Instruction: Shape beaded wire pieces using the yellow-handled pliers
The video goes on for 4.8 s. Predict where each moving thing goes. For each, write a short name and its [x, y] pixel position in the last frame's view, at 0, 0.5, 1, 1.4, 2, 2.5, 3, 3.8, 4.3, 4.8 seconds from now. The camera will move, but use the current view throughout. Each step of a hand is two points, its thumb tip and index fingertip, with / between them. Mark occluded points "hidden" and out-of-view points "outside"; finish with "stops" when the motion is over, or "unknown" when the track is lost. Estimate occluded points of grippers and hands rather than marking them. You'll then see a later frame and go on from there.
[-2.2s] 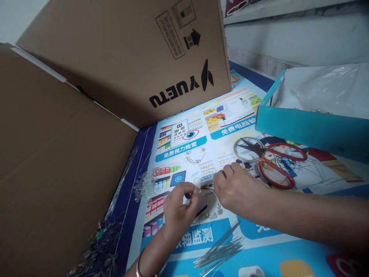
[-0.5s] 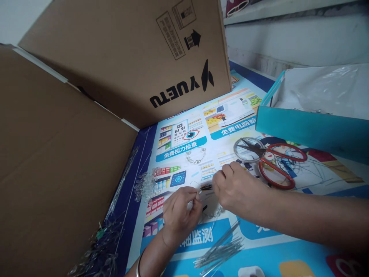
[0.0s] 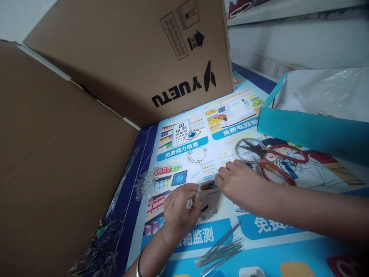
yellow-handled pliers: [213, 184] [214, 185] [204, 188] [210, 182] [221, 181] [219, 186] [217, 186] [216, 189] stops
beaded wire piece: [208, 213] [204, 211] [204, 208] [209, 208] [210, 214] [207, 215] [208, 217] [212, 219] stops
left hand: [196, 195]/[198, 195] [192, 191]/[194, 192] [190, 191]/[192, 193] [192, 190]/[194, 192] [191, 187]/[192, 189] [193, 186]/[191, 192] [195, 188]/[196, 191] [196, 192]/[197, 196] [196, 195]/[199, 196] [195, 194]/[196, 197]
right hand: [227, 185]/[223, 184] [215, 189]/[221, 190] [209, 197]/[204, 189] [214, 195]/[208, 187] [221, 186]/[216, 182] [226, 187]/[221, 182] [224, 186]/[217, 182] [225, 187]/[220, 184] stops

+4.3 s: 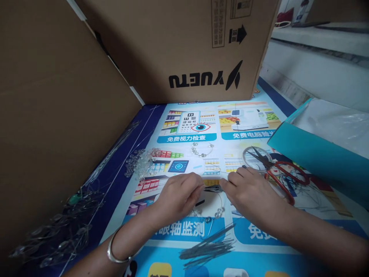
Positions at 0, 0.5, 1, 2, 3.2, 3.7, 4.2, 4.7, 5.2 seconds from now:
yellow-handled pliers: [219, 188] [219, 188] [218, 190] [220, 190] [220, 192] [224, 183] [225, 184] [226, 182] [231, 175]
beaded wire piece: [212, 215] [213, 216] [213, 217] [213, 217] [215, 218] [210, 208] [205, 201] stops
left hand: [200, 188]/[202, 190] [198, 187]/[199, 190] [199, 187]/[199, 191] [199, 195]/[201, 198] [200, 200]/[204, 205] [197, 180]/[198, 181] [193, 169]/[192, 173] stops
right hand: [230, 190]/[225, 186] [230, 190]/[223, 185] [229, 191]/[224, 188] [229, 191]/[228, 194] [230, 192]/[229, 195] [228, 185]/[227, 184] [222, 190]/[222, 185] [222, 188]/[222, 182] [225, 181]/[224, 175]

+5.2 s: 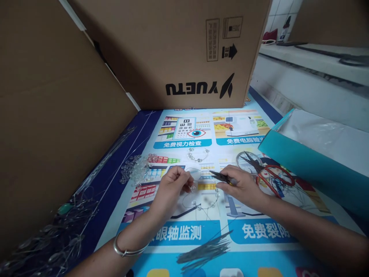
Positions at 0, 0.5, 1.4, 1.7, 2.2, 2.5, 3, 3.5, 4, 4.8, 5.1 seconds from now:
yellow-handled pliers: [225, 178] [224, 178] [225, 180] [225, 180] [222, 182] [222, 183] [220, 185] [219, 186] [219, 187] [220, 186] [221, 184]
beaded wire piece: [203, 205] [203, 202] [209, 203] [209, 207] [210, 212] [211, 213] [210, 215] [208, 216] [208, 216] [205, 208] [204, 207]
left hand: [190, 172]/[187, 179] [188, 171]/[186, 178] [198, 177]/[195, 183] [199, 181]/[200, 181] [203, 181]/[206, 182] [200, 179]/[202, 182] [198, 181]/[203, 183] [197, 183]/[202, 183] [198, 182]/[203, 182] [196, 181]/[200, 183] [196, 183]/[199, 184]
right hand: [219, 184]/[219, 178] [219, 184]/[220, 179] [222, 186]/[219, 186] [223, 185]/[220, 187] [221, 188]/[223, 192] [220, 188]/[222, 193] [220, 189]/[220, 193] [218, 191]/[219, 195] [218, 191]/[217, 194] [219, 191]/[216, 192] [225, 186]/[220, 183]

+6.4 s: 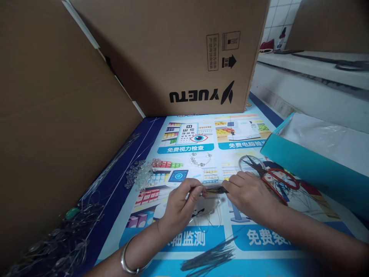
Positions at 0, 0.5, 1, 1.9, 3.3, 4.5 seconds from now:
left hand: [200, 189]/[204, 190] [202, 188]/[204, 184] [199, 189]/[205, 190] [200, 193]/[206, 191] [202, 200]/[212, 200] [205, 196]/[210, 195]
right hand: [229, 190]/[228, 190] [229, 189]/[228, 190] [229, 188]/[227, 187] [230, 190]/[226, 186] [231, 195]/[232, 199] [234, 193]/[233, 194]

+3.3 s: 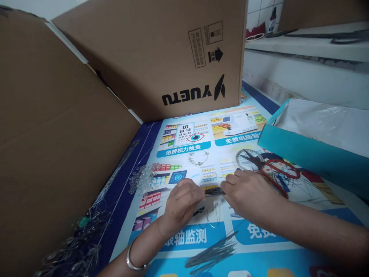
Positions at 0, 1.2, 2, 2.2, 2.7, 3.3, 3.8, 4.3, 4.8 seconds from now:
yellow-handled pliers: [220, 191] [219, 189] [221, 192] [220, 192] [220, 186] [212, 180] [214, 182] [213, 185] [213, 185]
beaded wire piece: [210, 208] [209, 208] [211, 210] [211, 210] [209, 206] [202, 199] [200, 200] [197, 202] [194, 199]
left hand: [199, 199]/[207, 198] [200, 195]/[205, 193] [200, 202]/[208, 200] [200, 202]/[208, 201] [197, 192]/[202, 189] [189, 177]/[192, 178] [188, 174]/[190, 177] [188, 174]/[189, 174] [184, 173]/[185, 172]
right hand: [228, 191]/[230, 195] [230, 189]/[230, 190] [227, 193]/[230, 194] [227, 193]/[230, 195] [224, 189]/[228, 189] [208, 185]/[207, 187] [208, 186]/[209, 188] [207, 190]/[209, 191] [209, 191]/[207, 185]

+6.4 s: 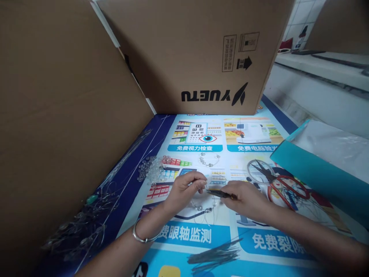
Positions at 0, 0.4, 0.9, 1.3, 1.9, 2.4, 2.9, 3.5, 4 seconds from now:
yellow-handled pliers: [224, 194] [224, 194] [223, 195] [224, 196] [238, 178] [234, 182] [232, 181] [231, 179] [224, 183]
right hand: [225, 199]/[221, 199] [226, 201]/[223, 201] [226, 200]/[223, 201] [226, 200]/[226, 201] [242, 180]/[243, 181] [243, 180]/[241, 184] [239, 179]/[240, 182] [231, 182]/[232, 182] [219, 187]/[227, 196]

